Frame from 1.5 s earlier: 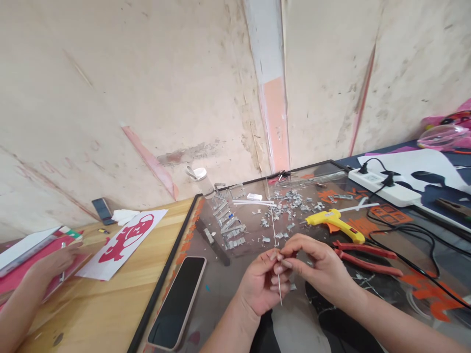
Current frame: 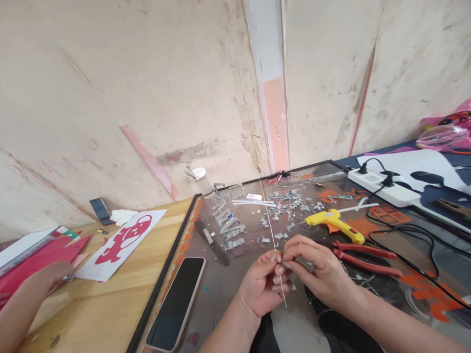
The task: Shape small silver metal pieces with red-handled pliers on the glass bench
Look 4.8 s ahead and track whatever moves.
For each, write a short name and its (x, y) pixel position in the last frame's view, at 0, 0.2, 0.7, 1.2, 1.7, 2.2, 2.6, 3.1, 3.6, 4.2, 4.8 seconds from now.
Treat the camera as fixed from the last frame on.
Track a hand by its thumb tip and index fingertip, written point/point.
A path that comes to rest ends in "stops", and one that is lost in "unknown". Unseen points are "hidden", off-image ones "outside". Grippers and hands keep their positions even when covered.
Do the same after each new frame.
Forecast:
thin silver metal wire: (272, 235) (274, 237) (273, 239) (271, 242) (279, 225) (305, 226) (306, 227) (292, 228) (291, 232) (288, 232) (275, 224)
red-handled pliers: (349, 253) (349, 253) (349, 253) (349, 253) (349, 253) (349, 253) (349, 253) (349, 253) (344, 252) (340, 251) (316, 221)
left hand: (278, 259)/(277, 264) (279, 261)/(279, 265) (279, 260)/(278, 266) (277, 260)/(279, 262) (279, 256)/(279, 258) (291, 265)/(292, 259) (282, 254)/(288, 261) (291, 261)/(294, 263) (290, 261)/(293, 262) (287, 260)/(291, 261) (277, 251)/(280, 252)
right hand: (288, 261)/(287, 268) (289, 258)/(294, 265) (288, 260)/(289, 267) (298, 239)/(300, 251) (317, 221)/(318, 224) (299, 234)/(305, 245) (301, 230)/(309, 242) (313, 223)/(312, 224) unknown

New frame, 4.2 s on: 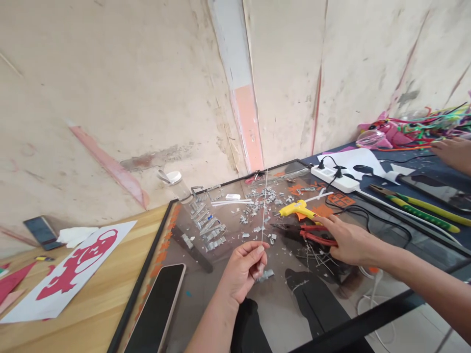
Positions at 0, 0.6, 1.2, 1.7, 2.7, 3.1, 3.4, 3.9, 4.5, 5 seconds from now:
thin silver metal wire: (263, 224) (251, 218) (247, 217) (244, 215) (255, 221) (254, 223) (255, 223) (255, 220) (258, 221) (259, 222)
red-handled pliers: (305, 232) (277, 205) (277, 218) (285, 219) (276, 249) (272, 250) (272, 247) (271, 249) stops
left hand: (263, 248)/(267, 249) (254, 242)/(257, 242) (251, 240)/(254, 240) (250, 238)/(252, 238) (254, 246)/(258, 248) (252, 245)/(258, 248) (250, 244)/(256, 246) (252, 247)/(255, 247) (255, 249)/(257, 249) (256, 249)/(259, 249)
right hand: (338, 246)/(314, 221) (291, 233)/(274, 224) (288, 239)/(273, 236) (294, 242)/(277, 220) (292, 259)/(274, 243) (286, 259)/(274, 247) (286, 252)/(277, 243) (286, 254)/(275, 243) (288, 256)/(281, 251) (286, 259)/(284, 259)

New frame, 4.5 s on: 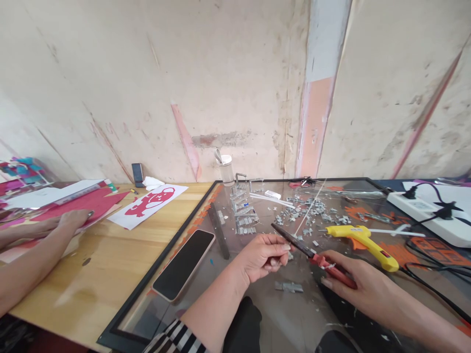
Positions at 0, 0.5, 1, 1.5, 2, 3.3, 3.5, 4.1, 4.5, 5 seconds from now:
thin silver metal wire: (302, 222) (303, 224) (308, 222) (303, 224) (315, 219) (305, 227) stops
left hand: (291, 249)/(292, 251) (292, 250)/(295, 252) (295, 253)/(297, 254) (292, 246)/(295, 253) (297, 254)/(296, 254) (296, 261)/(295, 261) (298, 259)/(297, 261) (300, 261)/(301, 263) stops
right hand: (328, 279)/(319, 269) (327, 280)/(322, 279) (325, 279)/(322, 275) (326, 271)/(323, 270) (324, 278)/(322, 277) (321, 282)/(321, 280) (322, 283)/(319, 277) (322, 284)/(321, 287) (323, 283)/(321, 285) (319, 281)/(325, 286)

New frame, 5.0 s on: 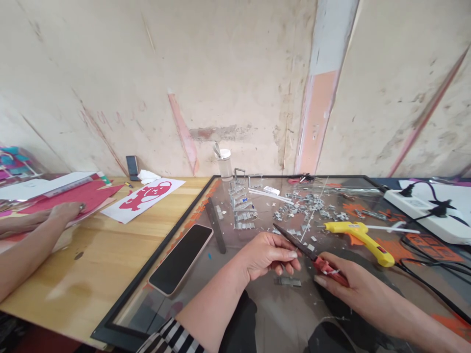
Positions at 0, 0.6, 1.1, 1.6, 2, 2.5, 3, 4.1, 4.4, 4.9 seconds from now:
thin silver metal wire: (308, 224) (309, 222) (308, 225) (309, 224) (311, 220) (311, 221) (309, 221) (304, 227) (305, 233) (308, 235)
red-handled pliers: (318, 261) (317, 258) (315, 259) (316, 257) (316, 258) (316, 255) (313, 254) (320, 275) (319, 286) (318, 295)
left hand: (299, 256)/(300, 258) (302, 252)/(303, 260) (301, 252)/(304, 262) (302, 250)/(309, 259) (301, 249)/(308, 259) (303, 247)/(308, 258) (304, 249)/(309, 261) (288, 236)/(292, 242) (291, 243)/(297, 249) (302, 259)/(308, 264)
right hand: (317, 275)/(324, 281) (318, 271)/(322, 276) (319, 270)/(319, 271) (319, 268)/(317, 270) (319, 268)/(318, 269) (321, 265)/(319, 267) (319, 268)/(317, 269) (330, 288)/(333, 291) (336, 303)/(337, 304) (340, 310)/(335, 307)

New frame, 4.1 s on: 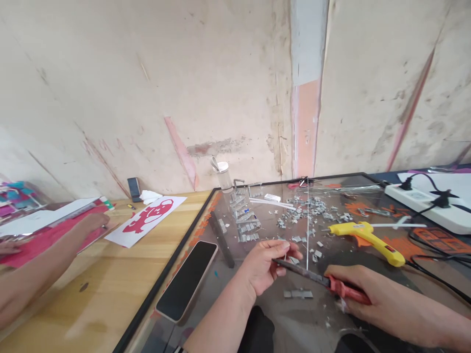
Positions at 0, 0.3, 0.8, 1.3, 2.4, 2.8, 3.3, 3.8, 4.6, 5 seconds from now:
thin silver metal wire: (308, 233) (309, 240) (312, 242) (285, 232) (314, 232) (316, 232) (315, 232) (318, 237) (321, 239) (324, 245)
red-handled pliers: (331, 283) (331, 296) (331, 306) hidden (326, 249) (330, 246) (331, 247) (336, 243) (335, 241) (336, 239)
left hand: (292, 245)/(298, 251) (296, 252)/(303, 258) (309, 268)/(316, 273) (296, 250)/(297, 253) (322, 280)/(325, 290) (327, 279)/(332, 282) (332, 275)/(328, 286) (330, 276)/(330, 283) (333, 283)/(325, 285) (333, 280)/(324, 280)
right hand: (343, 296)/(346, 299) (351, 313)/(352, 314) (356, 320)/(350, 317) unknown

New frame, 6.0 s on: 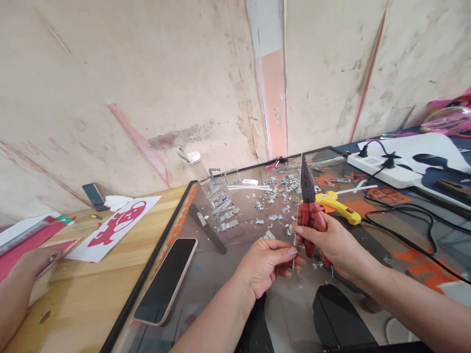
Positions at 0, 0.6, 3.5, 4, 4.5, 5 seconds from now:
thin silver metal wire: (297, 220) (295, 220) (292, 211) (292, 211) (290, 213) (288, 207)
red-handled pliers: (310, 209) (307, 209) hidden (306, 244) stops
left hand: (300, 250)/(297, 252) (299, 250)/(295, 253) (292, 251)/(290, 248) (291, 252)/(290, 248) (291, 253)/(289, 249) (290, 245)/(291, 252)

